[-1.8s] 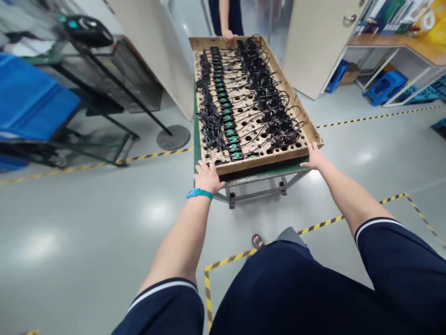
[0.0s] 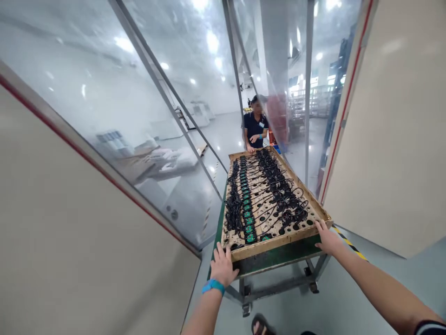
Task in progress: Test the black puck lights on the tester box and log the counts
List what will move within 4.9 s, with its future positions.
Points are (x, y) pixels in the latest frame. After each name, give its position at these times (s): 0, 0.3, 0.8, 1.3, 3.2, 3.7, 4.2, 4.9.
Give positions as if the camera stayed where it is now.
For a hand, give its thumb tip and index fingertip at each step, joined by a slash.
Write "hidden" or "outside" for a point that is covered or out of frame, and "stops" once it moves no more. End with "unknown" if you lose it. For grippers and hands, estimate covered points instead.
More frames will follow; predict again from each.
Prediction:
green cart with wooden tray of wired puck lights: (268, 209) (258, 190) (258, 173) (257, 164) (275, 139) (288, 133) (301, 129) (317, 122)
left hand: (235, 271)/(227, 247) (235, 230)/(230, 214) (235, 200)/(233, 193) (237, 188)/(235, 181) (259, 147)/(259, 145) (273, 139)/(274, 138) (288, 135)/(288, 133) (305, 128)/(305, 126)
right hand: (319, 244)/(315, 221) (296, 214)/(295, 199) (286, 194)/(285, 183) (283, 184)/(282, 172) (279, 153)/(283, 149) (291, 146)/(296, 142) (305, 139)/(311, 136) (322, 131)/(327, 128)

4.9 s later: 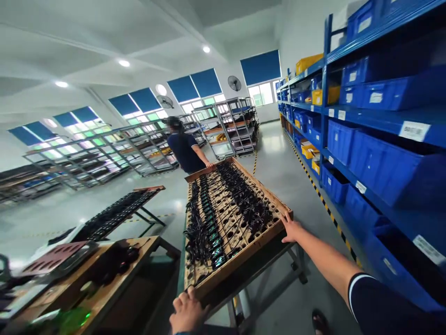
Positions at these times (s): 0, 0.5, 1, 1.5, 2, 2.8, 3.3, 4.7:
green cart with wooden tray of wired puck lights: (226, 223) (217, 179) (210, 162) (198, 154) (186, 152) (162, 152) (146, 154) (103, 161)
left hand: (205, 304)/(191, 291) (209, 215)/(199, 210) (202, 187)/(197, 182) (196, 171)/(189, 169) (185, 165)/(180, 163) (164, 162)/(159, 161) (149, 163)/(143, 163) (104, 169)/(97, 169)
right hand: (285, 244)/(280, 216) (255, 188)/(253, 176) (235, 168)/(236, 160) (221, 157)/(221, 152) (206, 154)/(206, 149) (183, 152)/(181, 149) (167, 154)/(165, 151) (125, 160)/(123, 158)

